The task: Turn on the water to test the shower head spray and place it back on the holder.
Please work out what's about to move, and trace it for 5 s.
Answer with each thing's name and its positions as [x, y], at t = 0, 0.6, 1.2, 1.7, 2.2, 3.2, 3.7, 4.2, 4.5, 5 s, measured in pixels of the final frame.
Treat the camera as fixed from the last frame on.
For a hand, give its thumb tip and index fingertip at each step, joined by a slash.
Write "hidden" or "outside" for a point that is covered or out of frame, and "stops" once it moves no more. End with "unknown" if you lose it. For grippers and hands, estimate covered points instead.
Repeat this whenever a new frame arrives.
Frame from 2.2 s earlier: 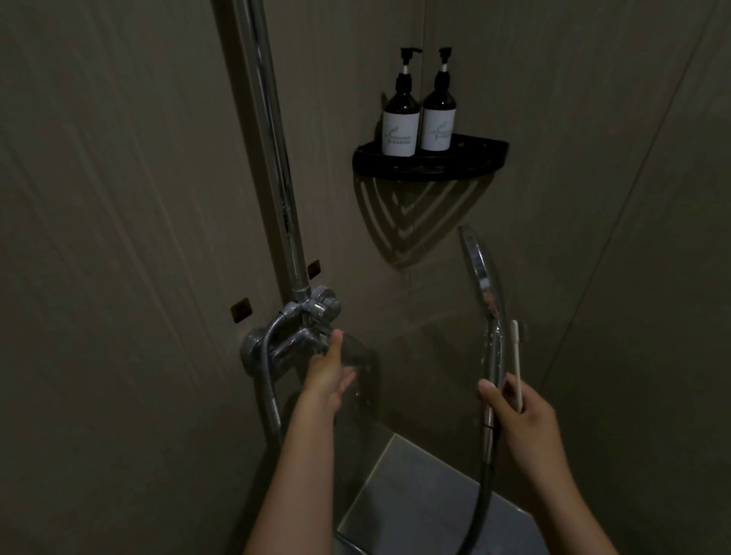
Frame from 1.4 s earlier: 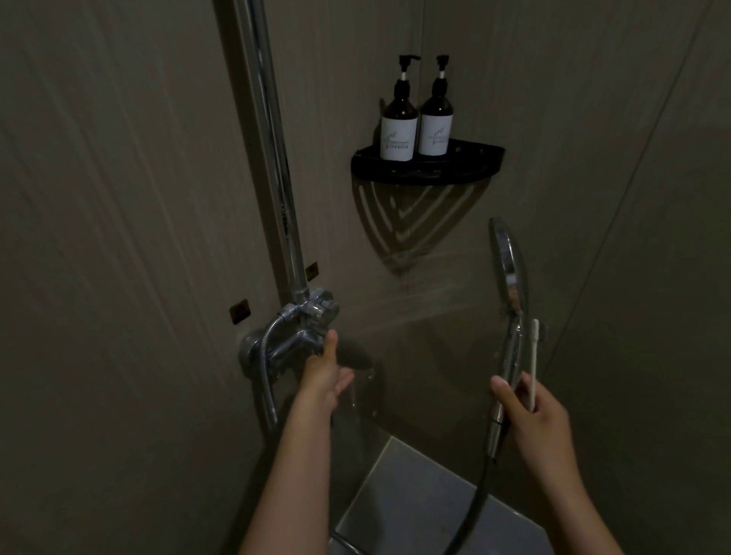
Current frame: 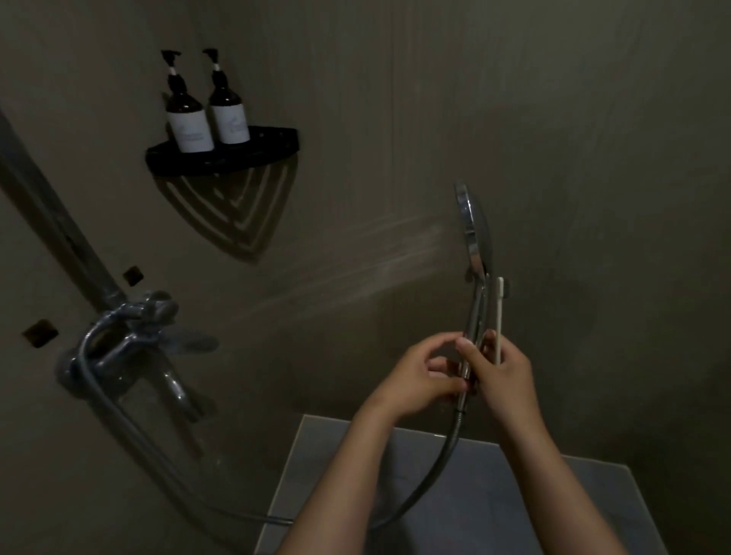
chrome handheld shower head: [479, 263] outside outside outside outside [558, 320] [368, 278] [288, 274] [279, 272] [278, 272]
white toothbrush with dark bristles: [499, 322] outside outside outside outside [584, 384] [386, 318] [310, 304] [300, 303] [298, 302]
chrome faucet lever: [180, 342] [180, 342] [180, 342] [180, 342] [180, 342] [180, 342] [180, 342] [191, 344] [195, 345] [199, 346]
left hand: [461, 388]/[465, 339] [724, 527]/outside outside outside outside [547, 470]/[553, 420] [345, 364]/[342, 343] [213, 345]/[213, 345] [210, 344]/[212, 341] [209, 346]/[215, 347]
right hand: [458, 341]/[468, 352] [714, 464]/outside outside outside outside [534, 418]/[550, 419] [355, 351]/[366, 349] [285, 338]/[297, 335] [277, 336]/[289, 333] [274, 335]/[285, 333]

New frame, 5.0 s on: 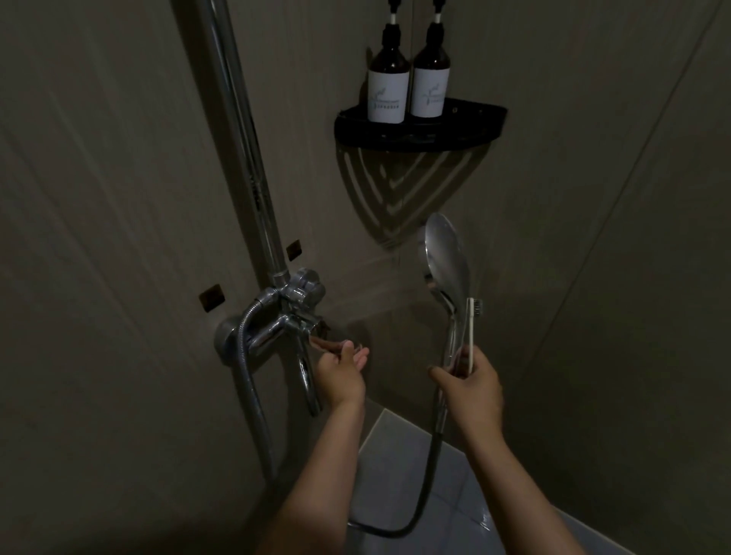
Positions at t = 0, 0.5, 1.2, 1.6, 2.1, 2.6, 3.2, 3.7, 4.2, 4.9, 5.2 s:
chrome handheld shower head: [453, 291] [441, 286] [395, 288] [400, 288] [423, 297] [477, 300] [530, 264] [673, 125] outside outside hidden
white toothbrush with dark bristles: [471, 336] [460, 332] [427, 329] [432, 330] [456, 342] [497, 357] [557, 331] [629, 236] [677, 41] outside outside
left hand: [345, 346]/[349, 347] [344, 344]/[350, 341] [343, 343]/[346, 338] [341, 344]/[345, 341] [392, 361]/[380, 355] [467, 439]/[480, 415] [513, 399]/[523, 367] [584, 300]/[587, 276] [615, 160]/[634, 122] outside outside
right hand: [431, 367]/[447, 370] [423, 362]/[437, 365] [396, 360]/[404, 357] [403, 361]/[410, 361] [423, 376]/[433, 376] [455, 386]/[477, 394] [512, 353]/[518, 333] [594, 245]/[590, 221] [633, 75]/[631, 60] outside outside

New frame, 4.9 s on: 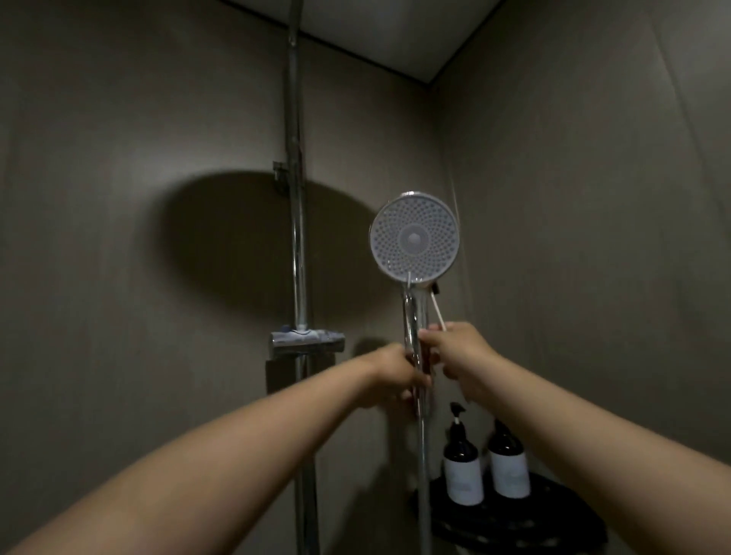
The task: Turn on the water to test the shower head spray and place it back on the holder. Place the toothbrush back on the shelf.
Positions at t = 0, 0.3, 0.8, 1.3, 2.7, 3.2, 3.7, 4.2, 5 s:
chrome handheld shower head: [415, 268] [386, 226] [361, 212] [341, 199] [341, 223] [344, 235] stops
white toothbrush with dark bristles: [441, 318] [406, 272] [372, 251] [355, 238] [357, 266] [362, 277] [362, 281] [395, 307] [374, 335]
left hand: [426, 384]/[430, 379] [391, 328]/[392, 322] [363, 297]/[356, 298] [341, 284]/[341, 278] [338, 304]/[341, 302] [333, 297]/[327, 284] [329, 296]/[327, 287] [389, 314]/[398, 333] [384, 335]/[390, 351]
right hand: [420, 334]/[421, 336] [388, 283]/[387, 291] [357, 260]/[357, 262] [340, 247]/[336, 250] [340, 267]/[335, 272] [339, 283]/[336, 285] [341, 288]/[337, 289] [393, 315]/[391, 331] [381, 342]/[375, 356]

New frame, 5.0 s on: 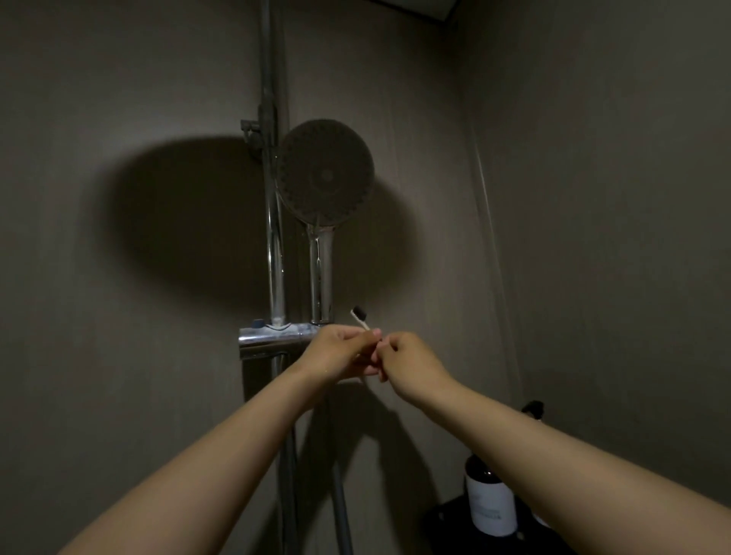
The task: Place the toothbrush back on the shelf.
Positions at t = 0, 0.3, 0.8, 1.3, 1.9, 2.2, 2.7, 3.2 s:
white toothbrush with dark bristles: [368, 330] [379, 333] [499, 359] [634, 409] [653, 538] outside stops
left hand: [381, 330]/[388, 350] [390, 334]/[398, 350] [500, 354]/[511, 366] [622, 401]/[639, 416] [685, 545]/[718, 538] [691, 554]/[721, 546] outside/[717, 551] outside
right hand: [378, 338]/[370, 357] [391, 341]/[381, 360] [514, 371]/[517, 388] [671, 426]/[678, 433] [694, 547]/[700, 552] outside [683, 553]/outside [687, 554]/outside

